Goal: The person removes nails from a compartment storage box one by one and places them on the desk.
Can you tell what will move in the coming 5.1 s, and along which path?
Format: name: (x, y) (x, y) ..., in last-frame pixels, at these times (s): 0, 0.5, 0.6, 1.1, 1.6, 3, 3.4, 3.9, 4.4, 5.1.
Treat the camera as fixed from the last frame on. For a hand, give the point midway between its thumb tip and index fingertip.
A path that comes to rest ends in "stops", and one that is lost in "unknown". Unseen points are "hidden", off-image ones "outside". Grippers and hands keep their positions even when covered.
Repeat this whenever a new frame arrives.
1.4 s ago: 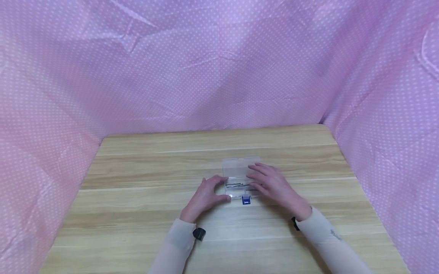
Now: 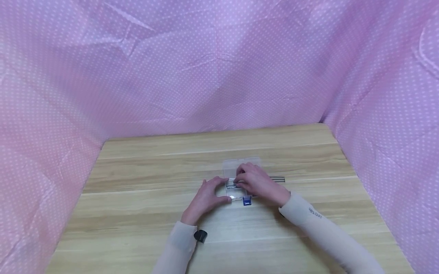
dark metal nail: (235, 186) (235, 185) (234, 186) (235, 185) (237, 186) (238, 184) (241, 183) (247, 182) (255, 180) (264, 180)
right hand: (235, 186) (235, 188) (235, 188) (235, 188) (235, 188) (237, 184) (240, 185) (248, 184) (255, 183) (265, 182)

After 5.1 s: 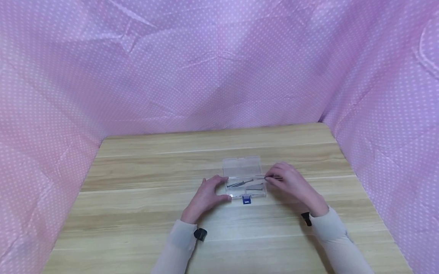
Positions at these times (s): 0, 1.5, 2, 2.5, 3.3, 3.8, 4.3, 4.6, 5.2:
dark metal nail: (265, 179) (278, 181) (279, 181) (278, 182) (278, 183) (278, 184) (278, 184) (278, 184) hidden
right hand: (266, 181) (283, 184) (283, 184) (279, 184) (278, 184) (279, 182) (279, 178) (275, 177) (264, 180)

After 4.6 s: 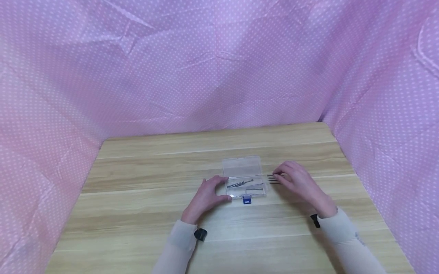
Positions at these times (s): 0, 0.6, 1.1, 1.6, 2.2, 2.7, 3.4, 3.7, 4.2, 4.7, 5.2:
right hand: (275, 177) (264, 180) (251, 182) (243, 183) (238, 184) (237, 186) (236, 185) stops

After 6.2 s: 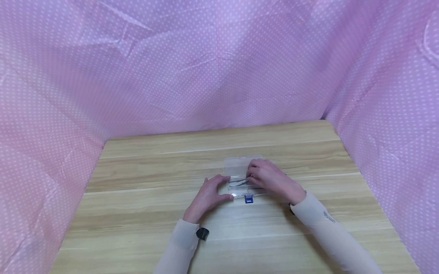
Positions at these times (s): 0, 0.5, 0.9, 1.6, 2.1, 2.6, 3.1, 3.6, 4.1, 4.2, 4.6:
dark metal nail: (246, 180) (253, 179) (257, 178) (268, 177) (275, 178) (280, 178) (282, 180) (282, 182) (282, 185) stops
right hand: (247, 180) (254, 180) (259, 180) (271, 178) (279, 179) (283, 181) (286, 182) (287, 184) (286, 185) stops

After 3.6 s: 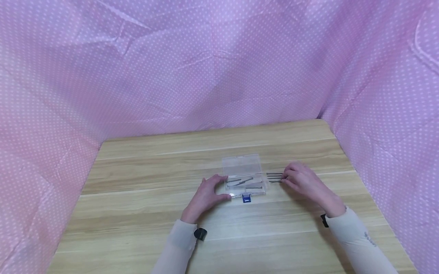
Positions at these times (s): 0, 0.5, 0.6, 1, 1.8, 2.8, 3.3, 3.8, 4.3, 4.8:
right hand: (283, 182) (282, 184) (282, 184) (281, 186) (281, 186) (275, 180) (262, 179) (249, 180) (240, 181) (238, 182)

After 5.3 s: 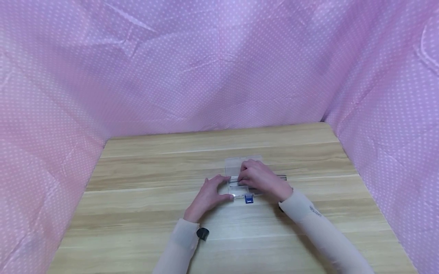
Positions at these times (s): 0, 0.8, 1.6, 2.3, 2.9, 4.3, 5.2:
dark metal nail: (241, 183) (238, 183) (239, 182) (239, 183) (241, 182) (248, 182) (257, 181)
right hand: (238, 185) (237, 187) (237, 187) (238, 186) (240, 185) (249, 185) (259, 184)

